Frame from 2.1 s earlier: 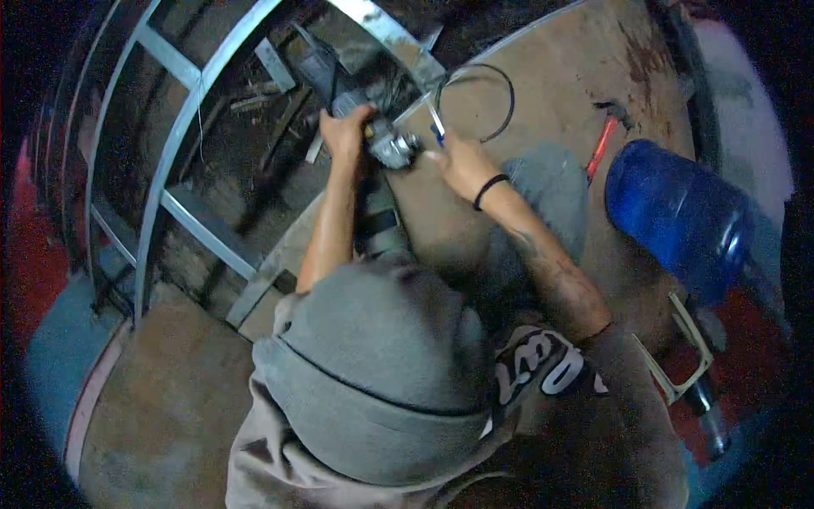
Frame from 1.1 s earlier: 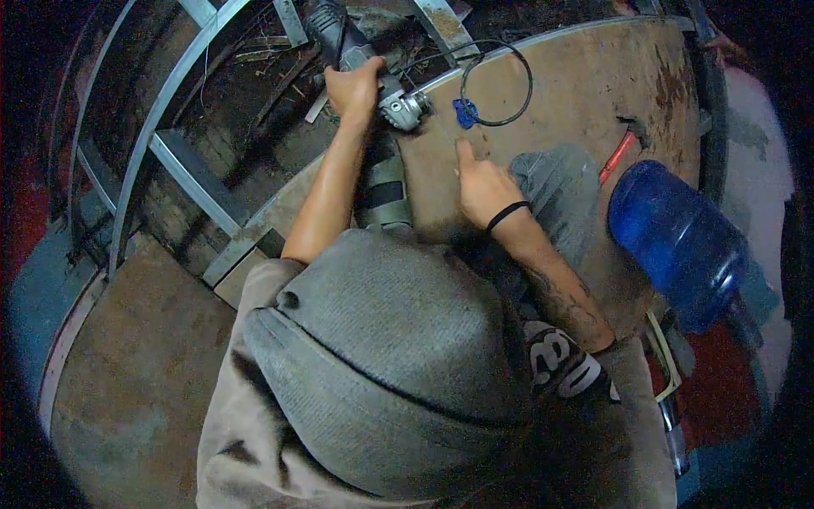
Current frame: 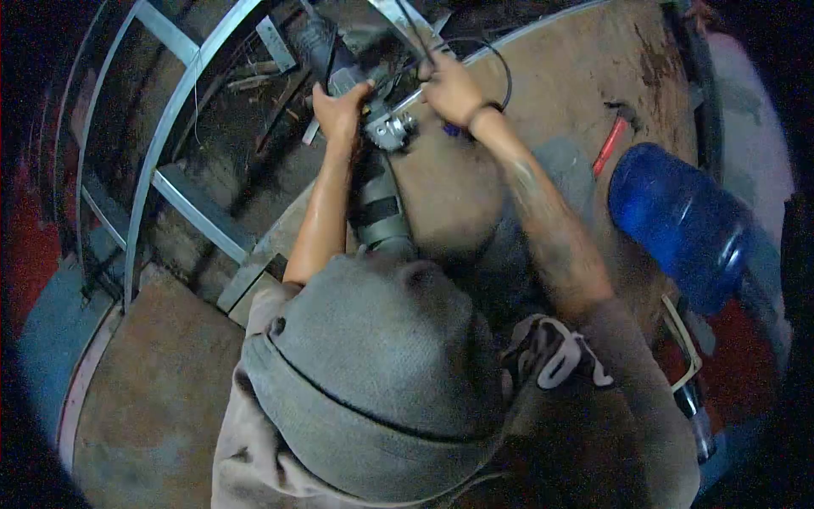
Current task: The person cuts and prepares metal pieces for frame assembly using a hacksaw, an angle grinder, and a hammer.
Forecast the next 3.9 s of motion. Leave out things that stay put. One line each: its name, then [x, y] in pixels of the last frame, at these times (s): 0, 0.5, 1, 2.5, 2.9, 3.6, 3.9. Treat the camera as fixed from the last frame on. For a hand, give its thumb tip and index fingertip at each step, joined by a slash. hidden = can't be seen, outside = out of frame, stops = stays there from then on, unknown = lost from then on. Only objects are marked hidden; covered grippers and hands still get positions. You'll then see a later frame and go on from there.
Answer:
hacksaw blade: [413, 28] outside outside [406, 111] [412, 119] [400, 106] [407, 109]
black power cord: [471, 42] outside hidden hidden hidden hidden hidden
left hand: [369, 87]/[318, 84] [374, 82]/[303, 54] [372, 86]/[314, 72] [375, 84]/[310, 79] [373, 86]/[306, 87] [372, 87]/[305, 93] [368, 83]/[301, 88]
right hand: [425, 80]/[423, 73] outside outside [431, 154]/[437, 141] [439, 165]/[444, 154] [428, 145]/[433, 135] [437, 152]/[440, 140]

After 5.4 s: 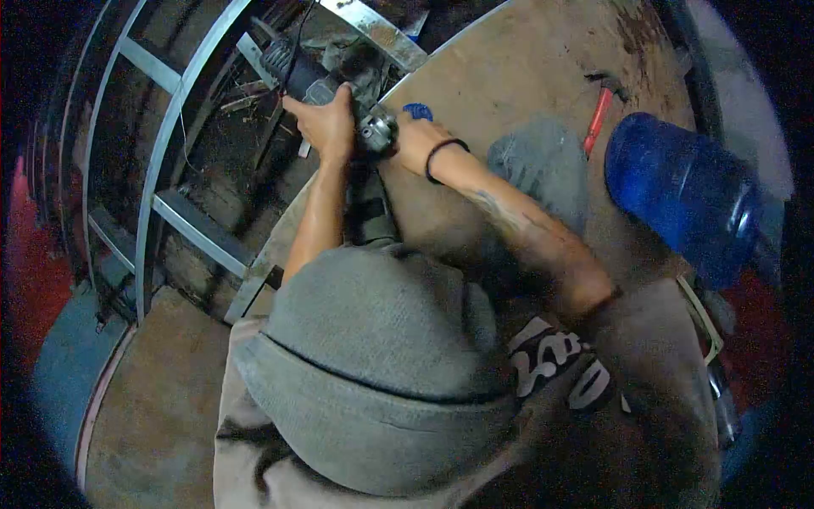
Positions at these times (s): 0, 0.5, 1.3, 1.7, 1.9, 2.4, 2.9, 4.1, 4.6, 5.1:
hacksaw blade: [373, 102] [398, 122] [380, 106] [368, 95] [375, 103] [421, 145] [408, 133] [419, 142] [391, 116] [370, 97]
right hand: [405, 143]/[412, 133] [423, 161]/[428, 144] [411, 145]/[412, 132] [400, 132]/[406, 123] [405, 139]/[413, 126] [451, 189]/[457, 179] [426, 168]/[433, 162] [449, 189]/[454, 181] [414, 147]/[424, 140] [408, 135]/[411, 131]

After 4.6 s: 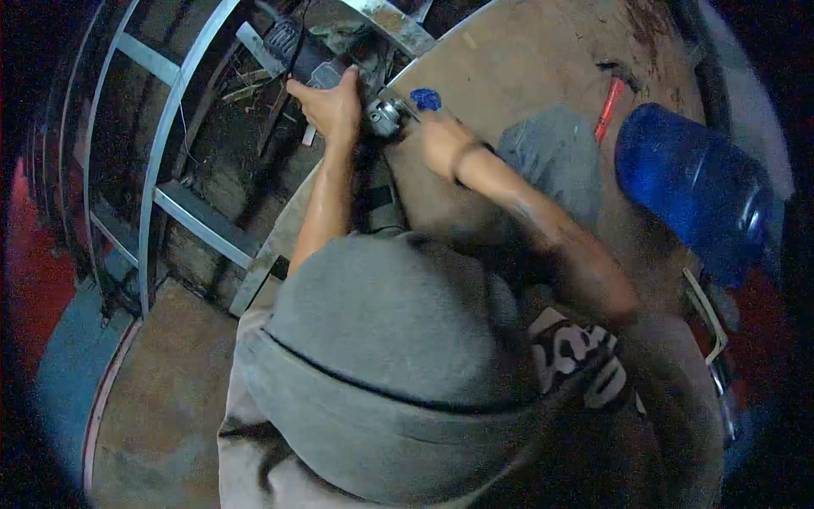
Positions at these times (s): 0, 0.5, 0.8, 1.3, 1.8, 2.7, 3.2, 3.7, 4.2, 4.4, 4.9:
hacksaw blade: [398, 102] [377, 83] [410, 113] [377, 85] [396, 102] [418, 104] [415, 112] [372, 49] [378, 56] stops
right hand: [422, 134]/[432, 127] [416, 122]/[419, 118] [430, 154]/[438, 144] [411, 120]/[413, 115] [423, 134]/[423, 119] [452, 150]/[460, 140] [450, 157]/[458, 148] [401, 107]/[390, 86] [397, 105]/[393, 92] [402, 106]/[400, 94] [398, 104]/[395, 87]

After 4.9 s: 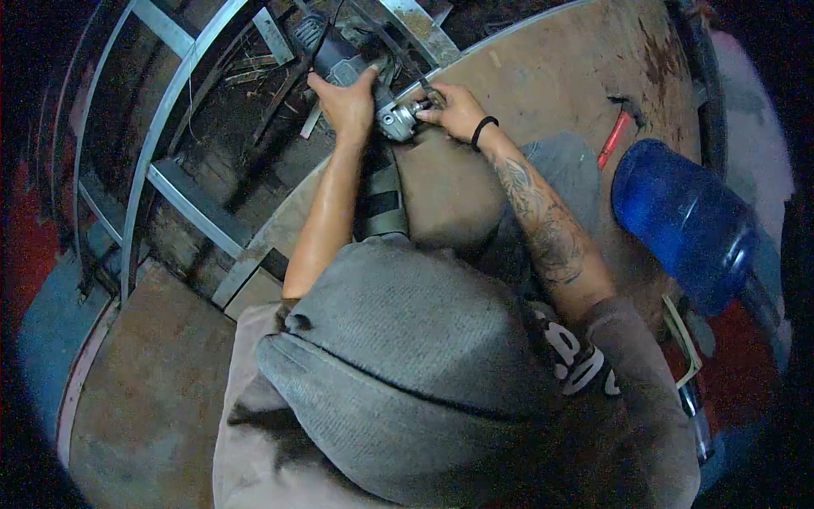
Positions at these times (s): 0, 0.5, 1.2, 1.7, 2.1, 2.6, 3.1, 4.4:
hacksaw blade: [404, 59] [429, 108] [437, 136] [448, 148] [416, 111] [446, 146] [452, 143] [436, 124]
left hand: [374, 68]/[312, 72] [374, 71]/[315, 78] [371, 76]/[322, 87] [376, 78]/[325, 91] [375, 73]/[322, 80] [372, 74]/[313, 79] stops
right hand: [416, 113]/[414, 94] [461, 167]/[469, 148] [472, 200]/[480, 189] [480, 210]/[488, 199] [443, 152]/[448, 138] [469, 195]/[469, 173] [483, 195]/[483, 177] [463, 178]/[462, 157]

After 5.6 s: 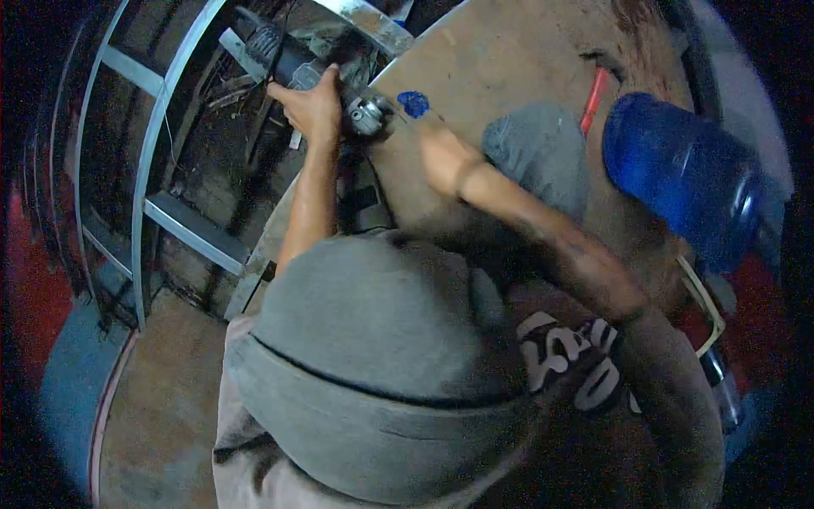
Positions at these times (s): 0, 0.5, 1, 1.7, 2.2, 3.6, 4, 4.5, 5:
hacksaw blade: [397, 112] [357, 90] [386, 106] [355, 80] [371, 44] [384, 107] [380, 101] [387, 111] [411, 125]
right hand: [427, 160]/[426, 137] [396, 128]/[395, 111] [419, 149]/[415, 126] [389, 123]/[387, 109] [397, 107]/[398, 89] [425, 154]/[432, 139] [424, 152]/[432, 138] [422, 151]/[423, 140] [448, 178]/[450, 163]

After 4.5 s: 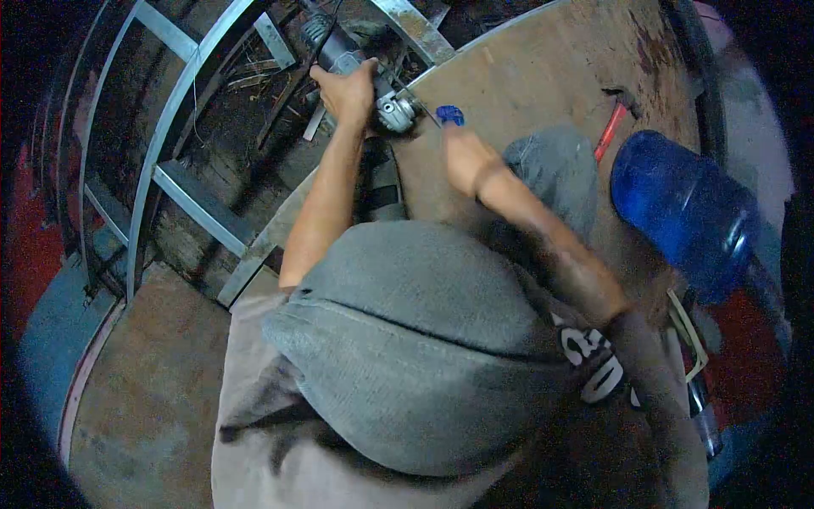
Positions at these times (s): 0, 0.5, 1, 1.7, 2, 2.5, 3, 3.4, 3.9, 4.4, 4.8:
hacksaw blade: [424, 109] [445, 126] [439, 122] [446, 126] [425, 106] [452, 128] [423, 106] [413, 96] [401, 90] [436, 120] [431, 67]
right hand: [452, 152]/[453, 142] [473, 181]/[475, 167] [465, 174]/[466, 157] [470, 178]/[470, 161] [446, 150]/[447, 147] [476, 184]/[476, 173] [447, 153]/[445, 134] [431, 146]/[440, 125] [430, 137]/[434, 125] [457, 177]/[459, 169] [440, 110]/[445, 97]

